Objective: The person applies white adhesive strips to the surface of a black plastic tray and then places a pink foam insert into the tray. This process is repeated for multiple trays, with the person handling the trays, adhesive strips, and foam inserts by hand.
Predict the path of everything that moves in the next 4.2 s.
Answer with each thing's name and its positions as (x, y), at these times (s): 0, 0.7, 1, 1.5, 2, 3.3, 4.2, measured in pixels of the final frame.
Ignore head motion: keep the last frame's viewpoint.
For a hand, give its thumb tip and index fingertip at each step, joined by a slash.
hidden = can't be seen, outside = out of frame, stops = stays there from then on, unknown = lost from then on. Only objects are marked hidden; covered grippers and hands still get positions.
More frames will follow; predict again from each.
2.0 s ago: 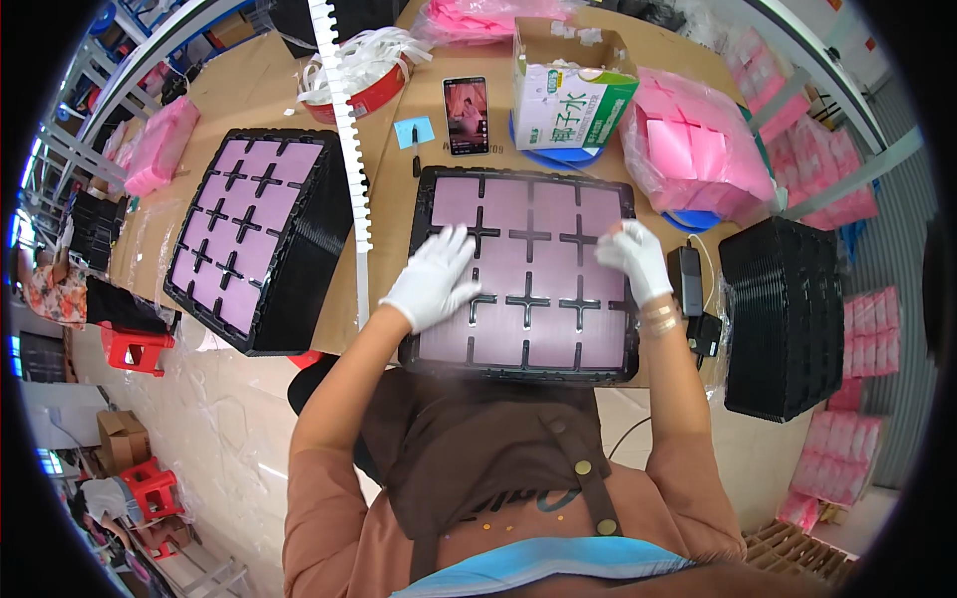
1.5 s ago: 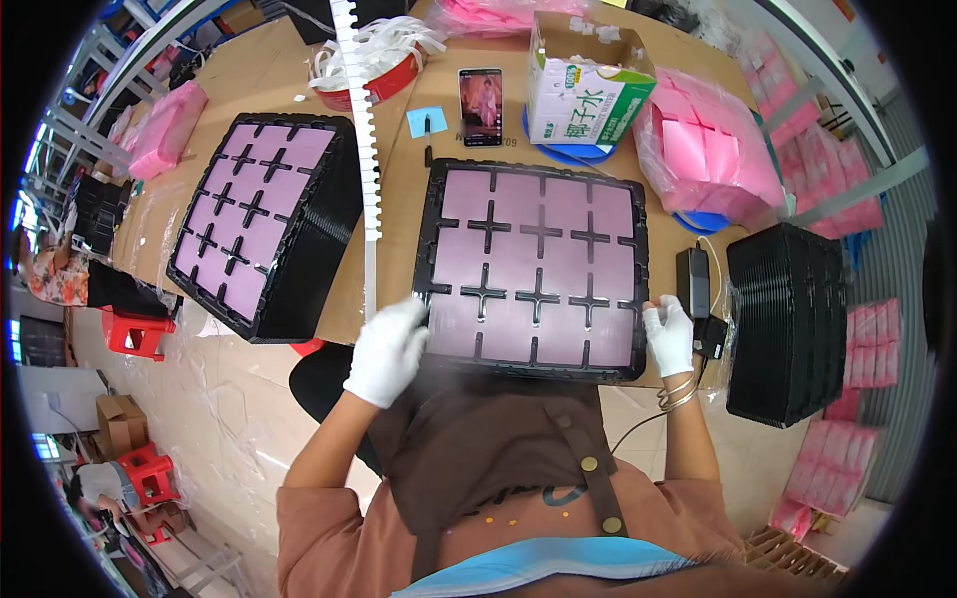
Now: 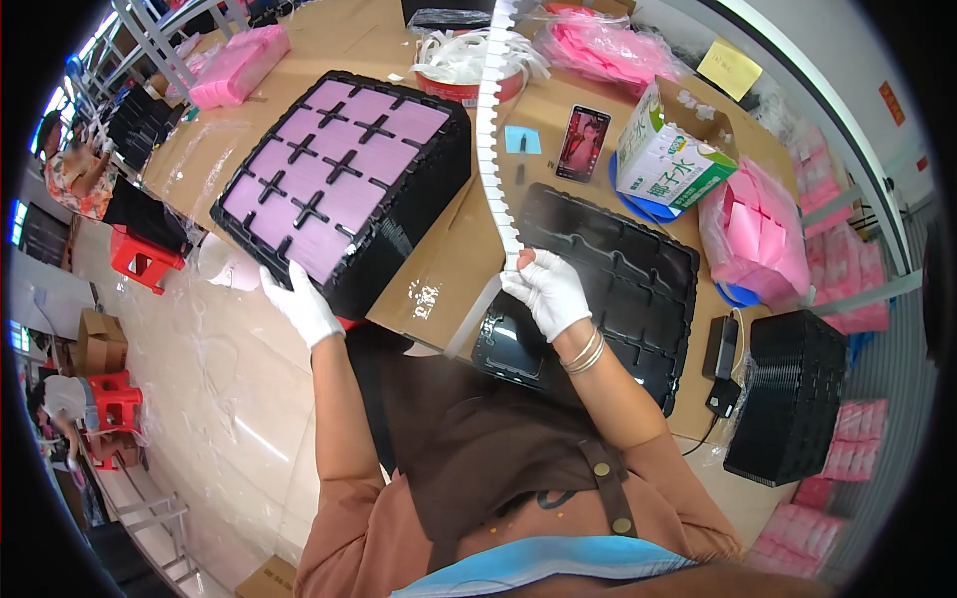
long white adhesive tab strip: (489, 164) (518, 170) (480, 159) (450, 161) (466, 169) (534, 159) (491, 171)
left hand: (292, 262)/(262, 264) (408, 264)/(384, 251) (508, 227)/(511, 232) (489, 236)/(496, 243) (500, 227)/(510, 236) (551, 240)/(553, 245) (493, 239)/(498, 237)
right hand: (523, 260)/(518, 254) (540, 277)/(538, 271) (555, 282)/(559, 278) (537, 231)/(542, 220) (549, 292)/(555, 285) (668, 262)/(675, 255) (650, 382)/(652, 379)

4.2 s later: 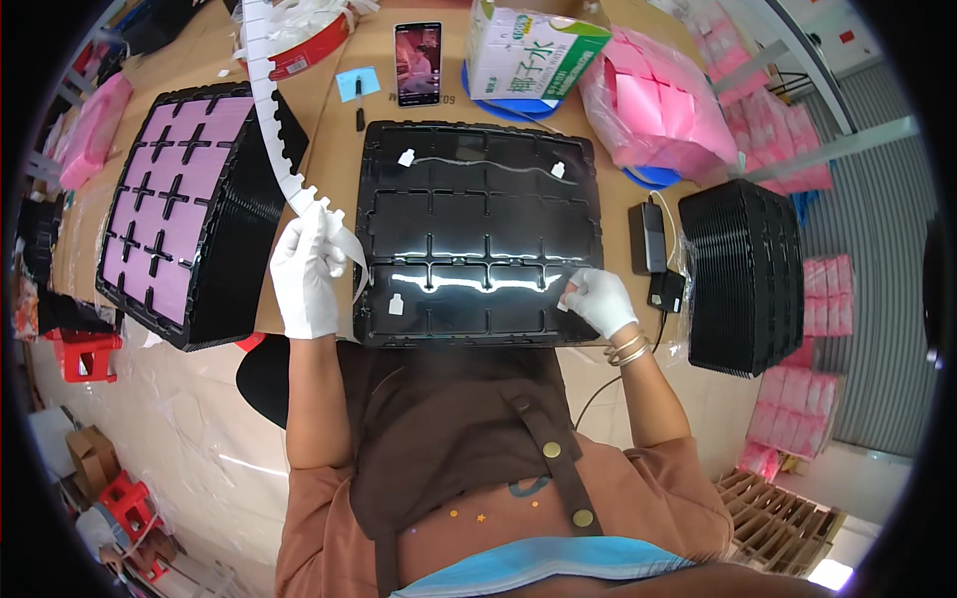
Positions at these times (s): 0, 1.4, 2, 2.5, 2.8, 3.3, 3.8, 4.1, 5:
long white adhesive tab strip: (274, 142) (246, 123) (244, 120) (208, 147) (203, 158) (207, 162) (208, 198) (205, 210) (202, 191)
left hand: (315, 210)/(327, 204) (310, 222)/(324, 220) (315, 222)/(329, 221) (309, 230)/(321, 226) (306, 230)/(321, 226) (308, 227)/(322, 228) (306, 227)/(321, 226) (303, 233)/(318, 229) (300, 235)/(313, 231)
right hand: (571, 300)/(573, 296) (572, 168)/(569, 166) (573, 172)/(569, 171) (419, 153)/(421, 152) (426, 154)/(425, 151) (409, 156)/(419, 147) (418, 282)/(412, 286) (417, 300)/(411, 300) (405, 300)/(407, 297)

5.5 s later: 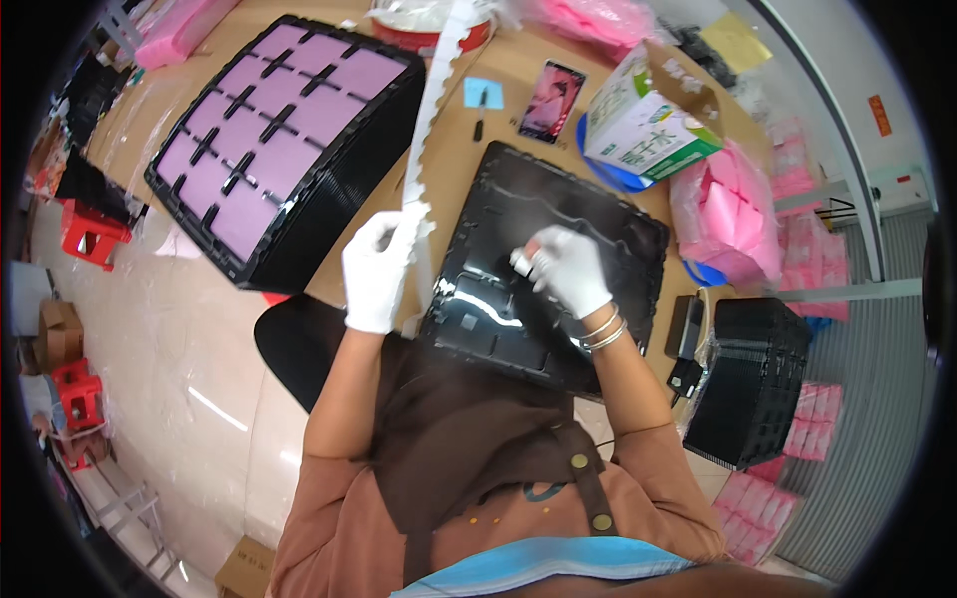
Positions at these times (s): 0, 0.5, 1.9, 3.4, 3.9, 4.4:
long white adhesive tab strip: (419, 142) (406, 97) (455, 108) stops
pink foam insert: hidden hidden (561, 219) (558, 276) stops
left hand: (415, 217)/(420, 222) (388, 213)/(389, 212) (522, 236)/(513, 217) (449, 312)/(433, 273) (552, 243)/(546, 200) (512, 288)/(515, 237)
right hand: (543, 241)/(539, 245) (733, 175)/(746, 157) (614, 263)/(633, 254) (642, 349)/(637, 360) (640, 237)/(635, 231) (647, 263)/(642, 259)

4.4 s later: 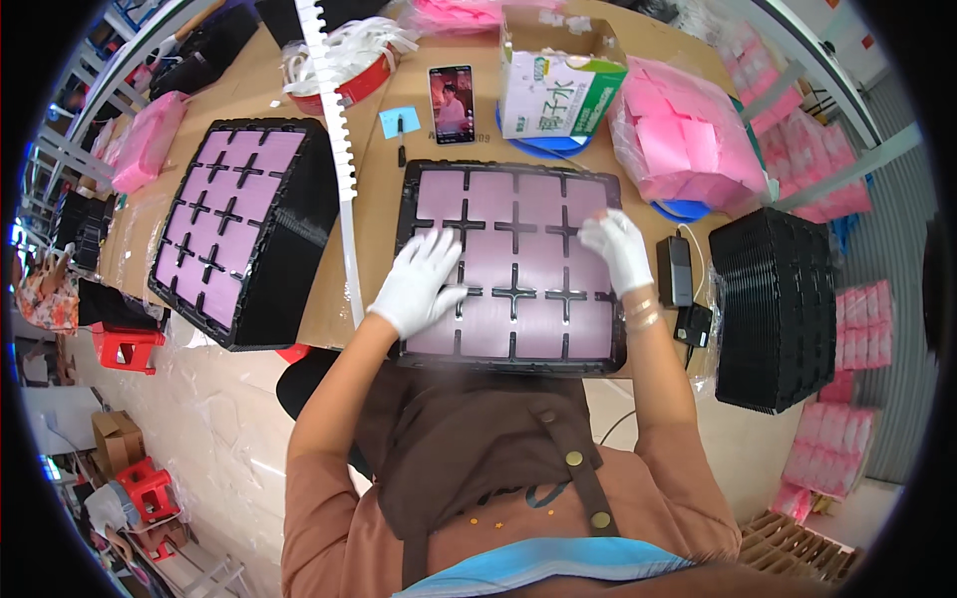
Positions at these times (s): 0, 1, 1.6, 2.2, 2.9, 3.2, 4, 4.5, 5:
black plastic tray: (511, 263) (511, 263) (500, 244) (216, 226) (228, 218) stops
long white adhesive tab strip: (342, 157) (342, 157) (342, 157) (329, 125) (336, 146) (309, 145) (327, 151) (306, 160) (341, 147)
pink foam insert: (513, 263) (513, 263) (503, 243) (216, 226) (227, 218) stops
left hand: (463, 291)/(452, 243) (451, 359)/(437, 325) (394, 358)/(379, 341) (202, 333)/(191, 325) (207, 313)/(190, 316) (372, 214)/(371, 208) (369, 197)/(376, 202) (336, 183)/(348, 187) (371, 189)/(384, 193)
right hand: (601, 221)/(596, 218) (562, 237)/(579, 208) (638, 266)/(636, 263) (356, 188)/(356, 188) (407, 208)/(405, 205) (400, 232)/(402, 229) (394, 219)/(396, 217) (430, 308)/(431, 295) (405, 216)/(407, 206)

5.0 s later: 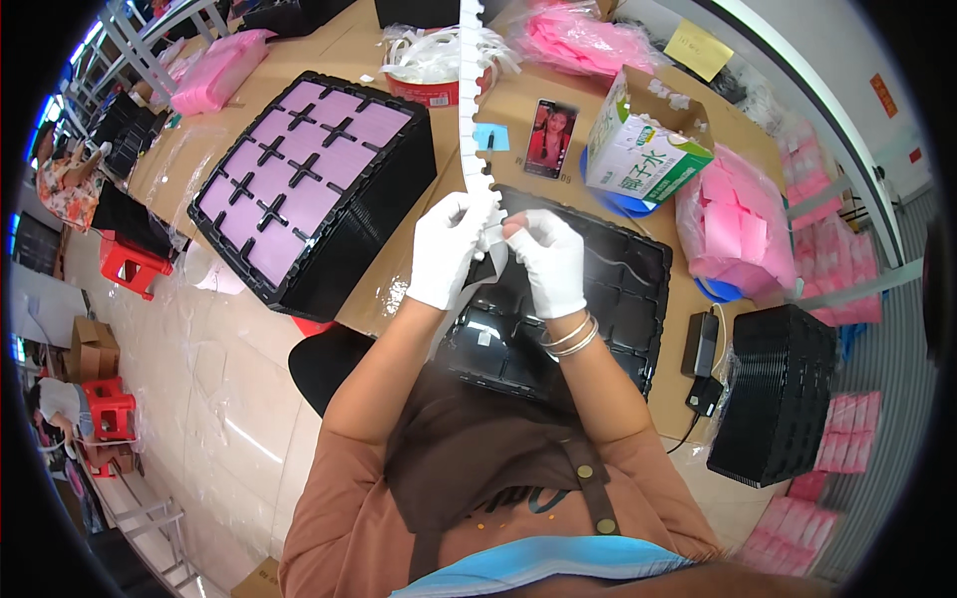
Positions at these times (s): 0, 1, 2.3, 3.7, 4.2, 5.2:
long white adhesive tab strip: (470, 149) (515, 143) (438, 163) stops
left hand: (488, 199)/(494, 207) (518, 199)/(520, 207) (432, 193)/(440, 193) (461, 330)/(458, 311) stops
right hand: (507, 234)/(509, 226) (582, 236)/(588, 220) (626, 372)/(624, 373) (648, 265)/(650, 265) (546, 226)/(543, 225) (540, 248)/(536, 250)

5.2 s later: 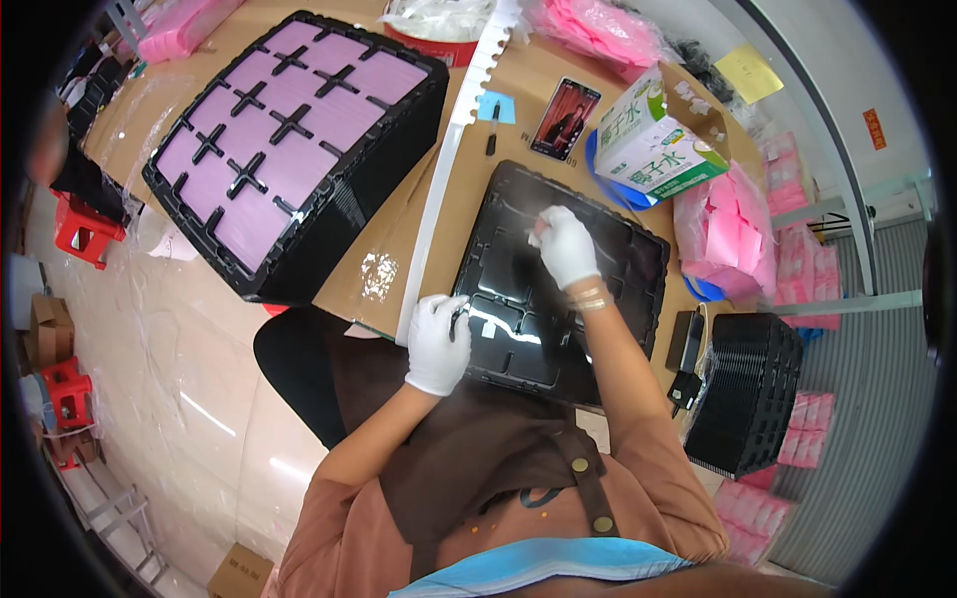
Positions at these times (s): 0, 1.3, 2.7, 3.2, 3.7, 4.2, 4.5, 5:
pink foam insert: hidden hidden hidden (762, 232) (702, 217) (574, 261) (551, 268) (571, 295)
left hand: (463, 318)/(463, 300) (460, 318)/(457, 301) (630, 308)/(634, 294) (746, 229)/(740, 237) (677, 207)/(676, 216) (497, 248)/(494, 235) (478, 263)/(473, 255) (491, 300)/(483, 271)
right hand: (544, 233)/(540, 235) (613, 217)/(613, 220) (711, 250)/(715, 246) (746, 265)/(758, 263) (734, 290)/(719, 255) (645, 275)/(636, 270) (622, 304)/(618, 294) (634, 331)/(632, 312)

